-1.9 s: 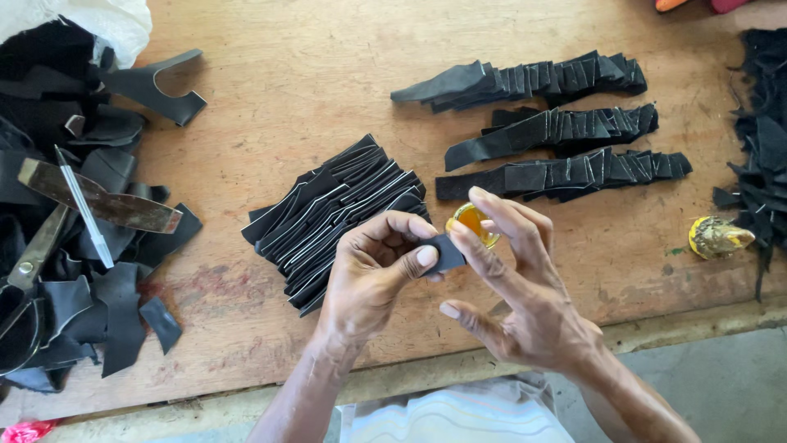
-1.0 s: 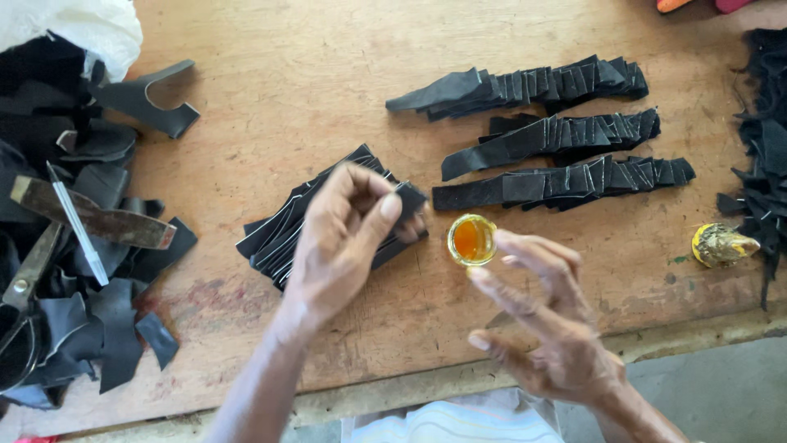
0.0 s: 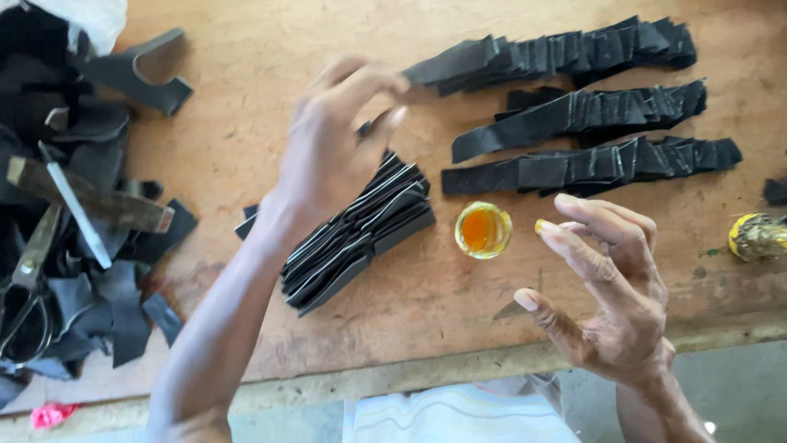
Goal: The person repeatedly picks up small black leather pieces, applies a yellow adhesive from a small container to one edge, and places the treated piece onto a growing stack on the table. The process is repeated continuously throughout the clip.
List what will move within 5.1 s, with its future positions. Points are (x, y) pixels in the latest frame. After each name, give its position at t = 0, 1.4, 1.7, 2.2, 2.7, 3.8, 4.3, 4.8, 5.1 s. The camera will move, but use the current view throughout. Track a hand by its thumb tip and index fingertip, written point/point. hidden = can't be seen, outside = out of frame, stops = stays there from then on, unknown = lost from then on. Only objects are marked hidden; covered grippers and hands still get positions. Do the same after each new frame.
black leather strip: hidden (271, 249) (294, 208) (330, 186) (322, 178) (375, 20) (421, 31) (405, 40) (405, 40)
left hand: (393, 116)/(392, 92) (308, 246)/(307, 231) (322, 213)/(306, 183) (363, 187)/(348, 158) (360, 182)/(353, 151) (408, 60)/(389, 34) (439, 68)/(436, 32) (372, 212)/(415, 168) (389, 221)/(416, 200)
right hand: (517, 294)/(548, 234) (460, 247)/(454, 197) (487, 256)/(486, 209) (425, 274)/(423, 177) (396, 246)/(393, 152) (488, 240)/(504, 172) (513, 249)/(527, 177) (485, 266)/(470, 208) (467, 254)/(458, 199)

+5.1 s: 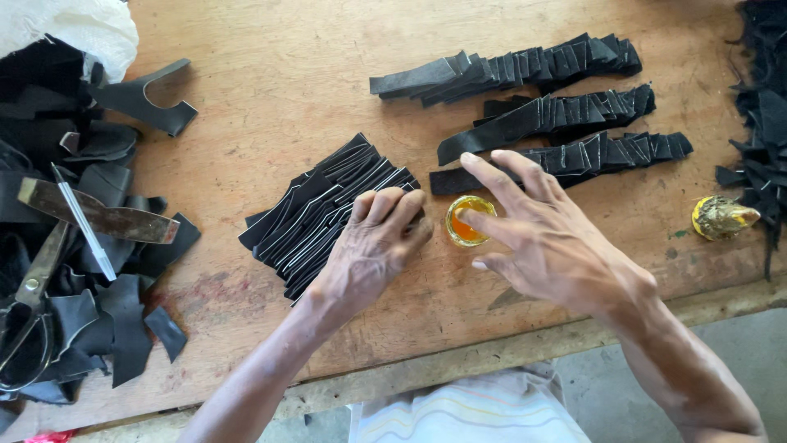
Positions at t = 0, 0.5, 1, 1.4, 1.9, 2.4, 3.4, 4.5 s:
black leather strip: (408, 215) (359, 220) (370, 208) (407, 221) (417, 217) (423, 220) (414, 76) (409, 74)
left hand: (400, 242)/(425, 221) (381, 211)/(370, 202) (364, 214)/(364, 193) (403, 224)/(407, 204) (415, 217)/(417, 201) (420, 222)/(422, 205) (424, 99)/(421, 89) (353, 286)/(344, 267)
right hand: (477, 268)/(465, 217) (477, 262)/(464, 227) (514, 272)/(522, 223) (449, 304)/(456, 211) (441, 269)/(461, 190) (432, 272)/(462, 182) (522, 252)/(540, 185) (473, 270)/(469, 230)

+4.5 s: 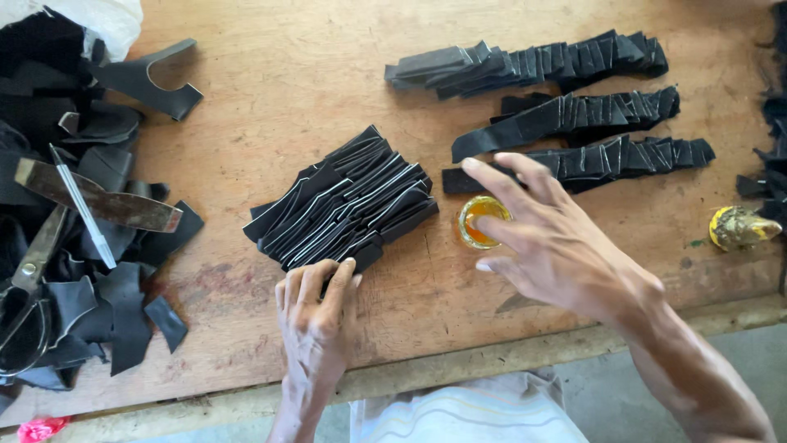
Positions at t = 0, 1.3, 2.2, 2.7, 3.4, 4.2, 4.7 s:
black leather strip: hidden (314, 281) (379, 250) (397, 237) (405, 230) (358, 89) (418, 58)
left hand: (357, 280)/(349, 261) (333, 273)/(323, 263) (388, 237)/(394, 223) (406, 225)/(414, 210) (414, 220)/(421, 206) (366, 101)/(350, 99) (435, 75)/(425, 61)
right hand: (482, 269)/(479, 229) (454, 266)/(485, 156) (483, 331)/(467, 240) (442, 304)/(438, 245) (429, 288)/(436, 205) (485, 295)/(490, 223) (560, 261)/(587, 190)

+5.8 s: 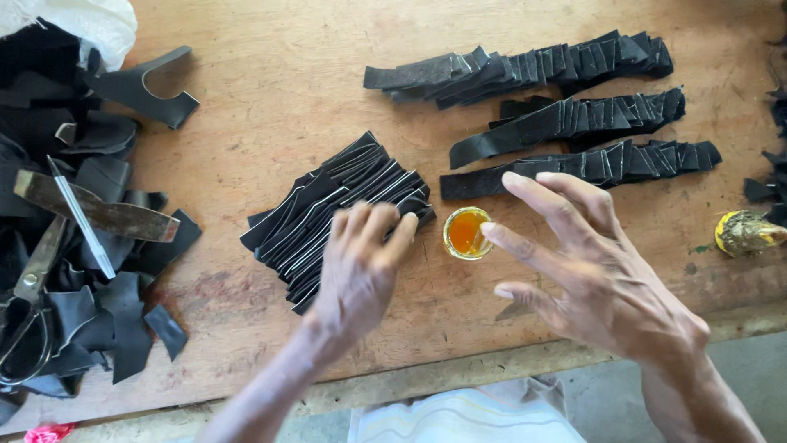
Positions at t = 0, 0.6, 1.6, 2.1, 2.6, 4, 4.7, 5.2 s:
black leather strip: hidden (409, 238) (398, 234) (400, 228) (401, 228) (406, 74) (400, 79) (400, 79)
left hand: (379, 242)/(409, 213) (409, 251)/(414, 232) (398, 232)/(395, 209) (404, 226)/(403, 203) (411, 226)/(409, 203) (410, 94)/(419, 66) (367, 281)/(367, 252) (360, 281)/(368, 260)
right hand: (500, 300)/(486, 239) (474, 277)/(462, 234) (447, 328)/(448, 239) (431, 304)/(454, 224) (424, 299)/(438, 214) (541, 253)/(548, 184) (491, 292)/(482, 238) (499, 282)/(491, 240)

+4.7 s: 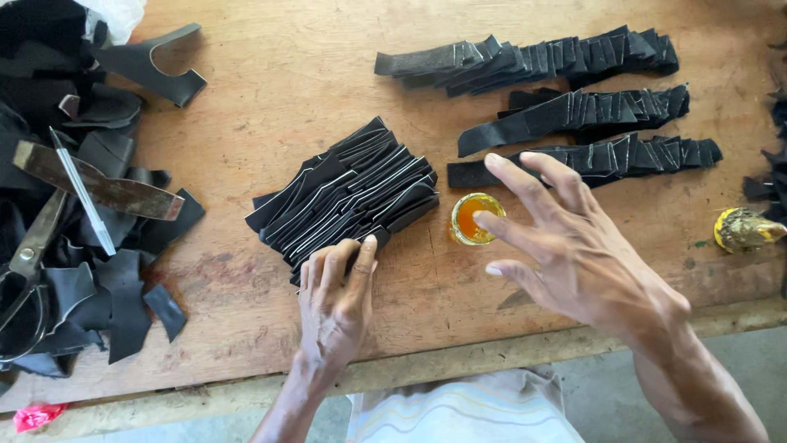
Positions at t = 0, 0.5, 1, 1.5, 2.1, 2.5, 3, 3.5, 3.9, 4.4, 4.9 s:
black leather strip: hidden hidden (344, 253) (355, 265) (350, 239) (393, 221) (400, 222) (388, 221) (393, 217) (387, 202) (396, 61)
left hand: (369, 267)/(371, 237) (363, 267)/(373, 245) (365, 266)/(363, 251) (361, 266)/(365, 259) (376, 249)/(378, 231) (416, 236)/(411, 197) (422, 238)/(411, 202) (408, 233)/(390, 194) (414, 228)/(394, 192) (390, 198)/(372, 190) (403, 69)/(394, 51)
right hand: (495, 279)/(488, 226) (503, 269)/(497, 227) (567, 277)/(602, 228) (545, 281)/(565, 224) (590, 274)/(647, 214) (455, 333)/(445, 228) (440, 312)/(437, 230) (442, 324)/(434, 255) (430, 319)/(427, 233) (444, 312)/(437, 243) (535, 275)/(549, 211)

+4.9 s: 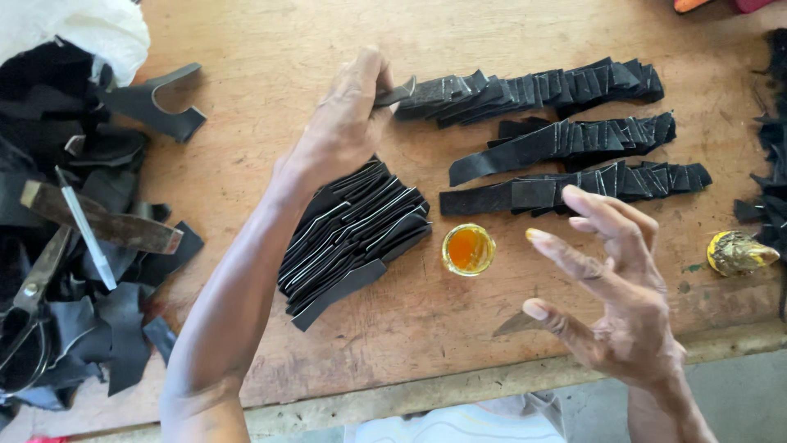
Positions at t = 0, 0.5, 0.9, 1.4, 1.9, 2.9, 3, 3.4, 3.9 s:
black leather strip: (386, 97) (414, 92) (413, 101) (413, 107) (404, 102) (398, 107) stops
left hand: (393, 105)/(383, 88) (420, 120)/(413, 93) (412, 124)/(412, 108) (403, 127)/(413, 120) (399, 119)/(385, 96) (386, 115)/(384, 85) (364, 114)/(365, 87) (362, 211)/(365, 212) (374, 262)/(363, 268)
right hand: (523, 309)/(534, 246) (542, 297)/(557, 234) (528, 294)/(542, 227) (513, 292)/(527, 225) (511, 296)/(523, 228) (529, 289)/(564, 210) (527, 293)/(560, 211) (500, 321)/(497, 252) (470, 293)/(464, 245)

